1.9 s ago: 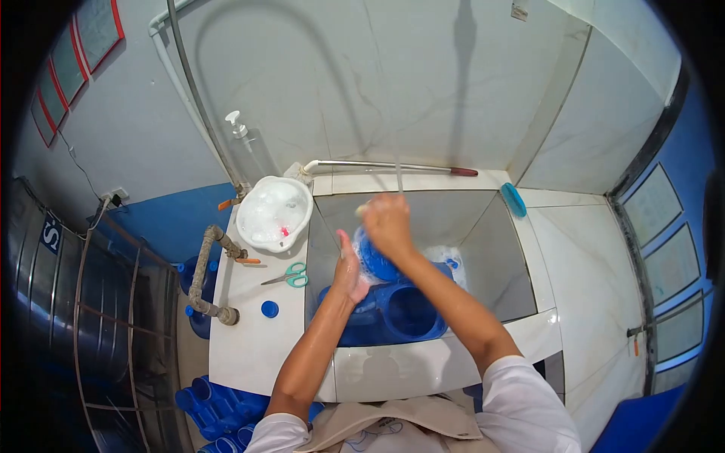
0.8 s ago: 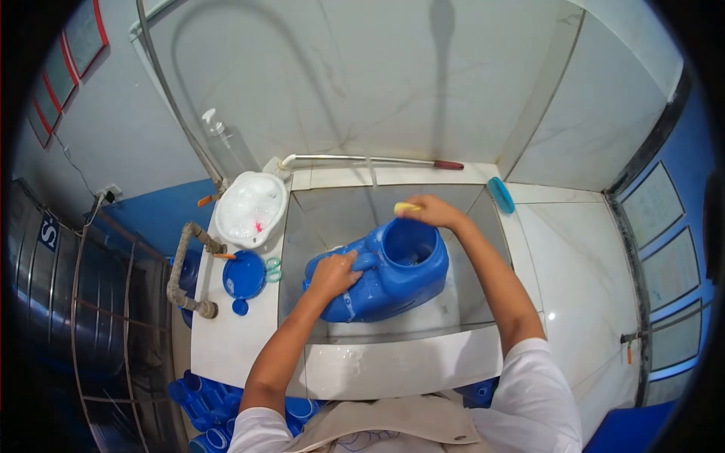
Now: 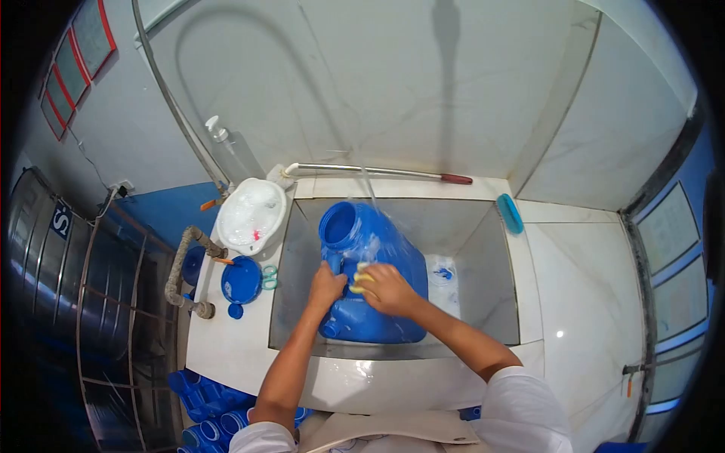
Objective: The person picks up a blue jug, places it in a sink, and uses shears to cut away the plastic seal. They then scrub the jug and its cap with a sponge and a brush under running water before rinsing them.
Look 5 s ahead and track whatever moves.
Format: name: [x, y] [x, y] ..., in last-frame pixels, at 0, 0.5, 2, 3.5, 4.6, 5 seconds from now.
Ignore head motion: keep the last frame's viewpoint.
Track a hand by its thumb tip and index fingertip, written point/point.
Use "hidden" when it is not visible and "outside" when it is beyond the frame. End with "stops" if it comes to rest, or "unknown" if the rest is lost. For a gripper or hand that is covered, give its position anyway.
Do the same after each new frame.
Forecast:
large blue plastic jug: [374, 270] [357, 287] [417, 282] [390, 288] [369, 285] [395, 283]
yellow sponge: [361, 280] [351, 332] [439, 240] [389, 219] [371, 267] [413, 219]
left hand: [344, 272]/[331, 266] [313, 295]/[306, 290] [423, 303]/[404, 279] [359, 285]/[347, 273] [331, 245]/[325, 239] [383, 272]/[363, 260]
right hand: [369, 290]/[362, 279] [359, 323]/[350, 316] [448, 234]/[438, 237] [392, 223]/[386, 225] [367, 281]/[373, 253] [420, 216]/[413, 217]

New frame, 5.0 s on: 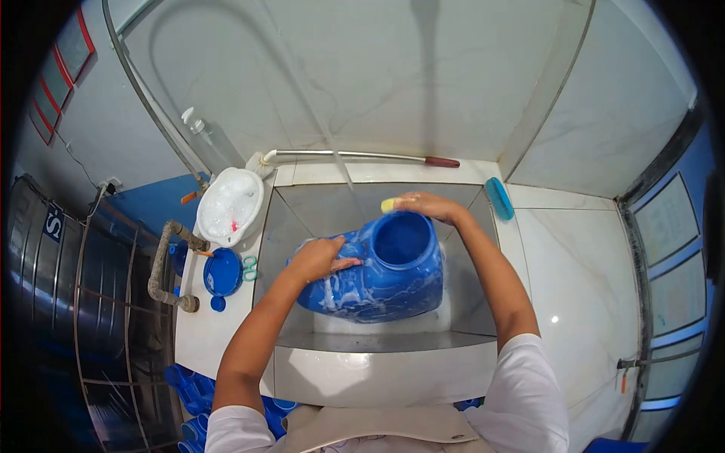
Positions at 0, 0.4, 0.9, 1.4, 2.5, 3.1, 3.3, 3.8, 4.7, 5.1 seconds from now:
large blue plastic jug: [372, 274] [354, 263] [382, 315] [367, 367] [346, 356] [354, 325] [355, 327] [342, 311] [311, 296] [226, 287]
yellow sponge: [392, 205] [380, 223] hidden hidden hidden hidden hidden [321, 273] [228, 198] [228, 198]
pink and white toothbrush: [234, 226] [234, 226] [234, 226] [234, 226] [234, 226] [234, 226] [234, 226] [234, 226] [293, 166] [403, 232]
left hand: [359, 262]/[340, 249] [333, 238]/[324, 243] [376, 326]/[374, 309] [358, 417]/[364, 410] [350, 405]/[357, 398] [361, 341]/[364, 334] [361, 343]/[363, 336] [336, 312]/[331, 298] [282, 309]/[273, 288] [142, 320]/[134, 311]
right hand: [398, 202]/[392, 203] [380, 231]/[384, 216] [437, 318]/[439, 313] [408, 270]/[410, 273] [390, 299]/[392, 293] [430, 317]/[430, 304] [432, 338]/[430, 335] [335, 284]/[331, 276] [306, 163]/[314, 155] [414, 237]/[406, 228]

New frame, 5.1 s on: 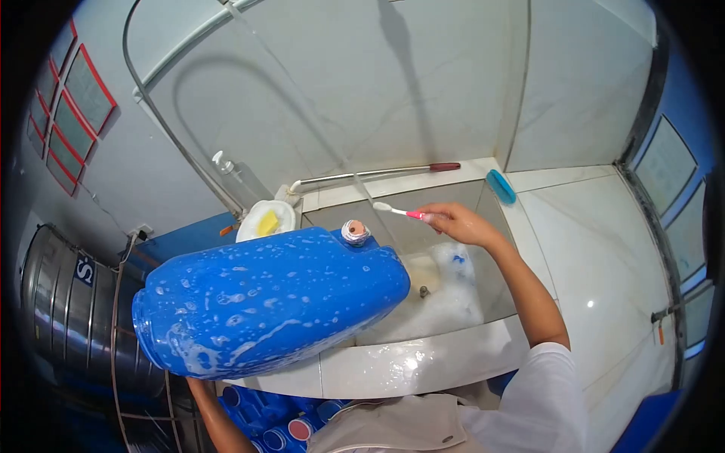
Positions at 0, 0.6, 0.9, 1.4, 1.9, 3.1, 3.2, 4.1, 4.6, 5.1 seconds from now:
large blue plastic jug: [272, 300] [255, 302] [196, 334] [165, 376] [244, 306] [271, 297] [272, 297] [269, 300] [269, 300] [279, 294]
pink and white toothbrush: [415, 214] [517, 228] [520, 248] stops
teal-handled scissors: hidden hidden hidden [284, 274] [397, 191] [380, 206] [378, 205] [393, 235] [399, 227] [372, 220]
printed plastic seal: [356, 238] [331, 229] [246, 246] [192, 277] [333, 226] [360, 236] [360, 235] [357, 237] [350, 230] [361, 231]
left hand: [192, 335]/[184, 329] [183, 340]/[175, 335] [131, 383]/[123, 380] [137, 430]/[130, 428] [173, 348]/[164, 342] [191, 326]/[184, 321] [191, 326]/[185, 321] [191, 330]/[185, 327] [193, 336]/[187, 332] [184, 323]/[181, 322]
right hand: [424, 218]/[418, 215] [526, 238]/[526, 231] [430, 234]/[426, 232] [288, 281]/[286, 278] [408, 201]/[405, 186] [400, 194]/[386, 187] [396, 194]/[383, 188] [411, 236]/[407, 216] [411, 235]/[409, 218] [371, 229]/[374, 223]

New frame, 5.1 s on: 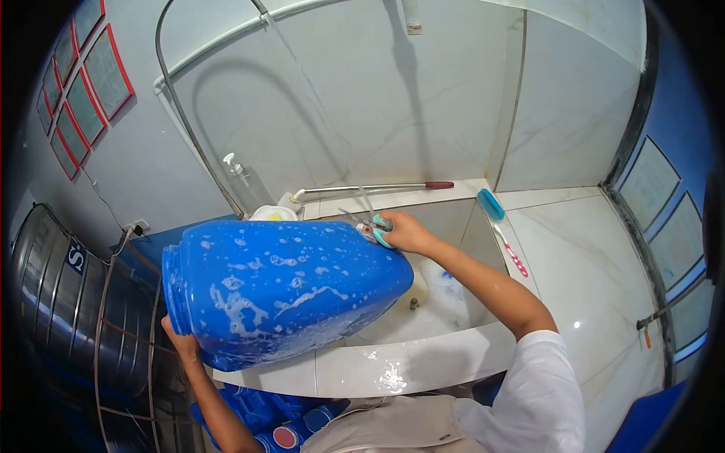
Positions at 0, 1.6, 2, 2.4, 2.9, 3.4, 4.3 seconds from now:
large blue plastic jug: [283, 289] [267, 301] [251, 317] [251, 315] [278, 296] [279, 292] [270, 291]
pink and white toothbrush: [511, 251] [511, 251] [428, 285] [438, 269] [404, 134] [377, 174] [389, 222]
teal-handled scissors: [375, 225] [528, 229] stops
left hand: [187, 309]/[183, 308] [195, 321]/[191, 320] [202, 305]/[197, 306] [198, 312]/[193, 313] [195, 327]/[191, 326] [195, 317]/[191, 314] [196, 321]/[191, 318]
right hand: [376, 231]/[378, 226] [450, 273]/[451, 272] [414, 316]/[416, 315] [425, 300]/[429, 295] [408, 217]/[395, 212] [408, 228]/[389, 221] [387, 232]/[377, 222]

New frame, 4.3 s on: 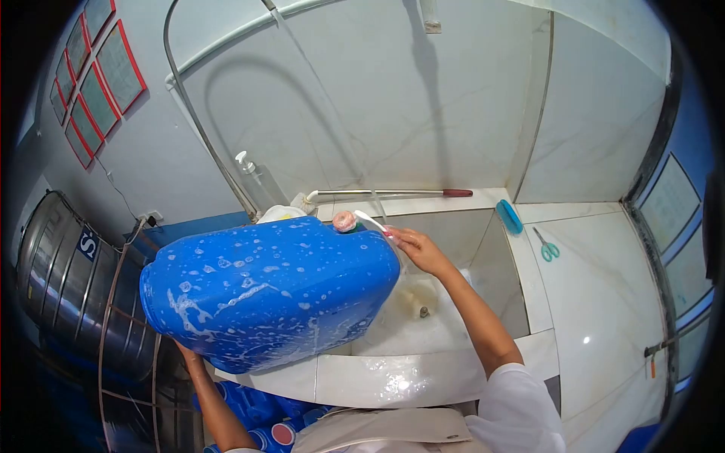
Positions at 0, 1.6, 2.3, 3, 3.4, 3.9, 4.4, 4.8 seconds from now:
large blue plastic jug: [272, 292] [271, 300] [326, 292] [388, 279] [378, 275] [392, 267] [401, 266] [391, 268]
pink and white toothbrush: [385, 231] [397, 231] [374, 196] [292, 232] stops
right hand: [392, 241]/[383, 229] [400, 229]/[391, 227] [374, 197]/[378, 195] [369, 191]/[368, 196] [372, 195]/[367, 201] [367, 192]/[364, 196] [367, 190]/[366, 193] [372, 196]/[373, 198]

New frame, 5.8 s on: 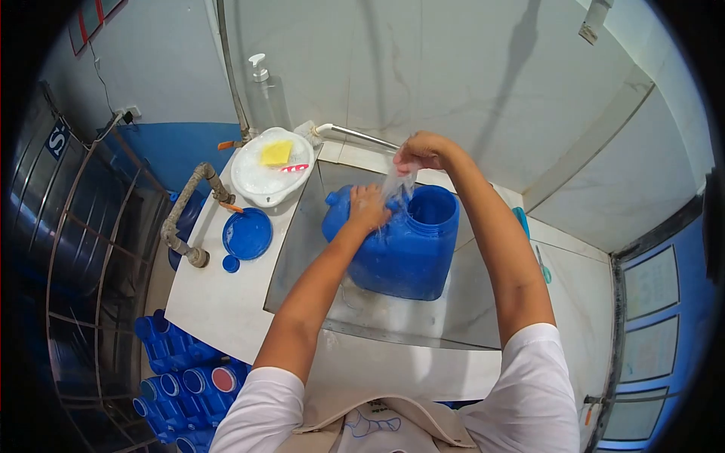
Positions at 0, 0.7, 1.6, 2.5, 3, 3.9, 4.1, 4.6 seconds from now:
large blue plastic jug: [397, 243] [388, 248] [396, 245] [416, 261] [405, 244] [372, 261] [383, 249] [391, 250]
left hand: [390, 209]/[383, 190] [398, 213]/[381, 213] [390, 219]/[385, 203] [425, 252]/[426, 240] [414, 204]/[405, 191] [346, 229]/[337, 239] [363, 225]/[351, 220] [391, 210]/[375, 209]
right hand: [401, 154]/[396, 156] [410, 169]/[409, 168] [404, 168]/[399, 165] [409, 168]/[405, 175] [410, 162]/[402, 163] [407, 160]/[401, 163] [408, 160]/[400, 160] [395, 214]/[398, 198]

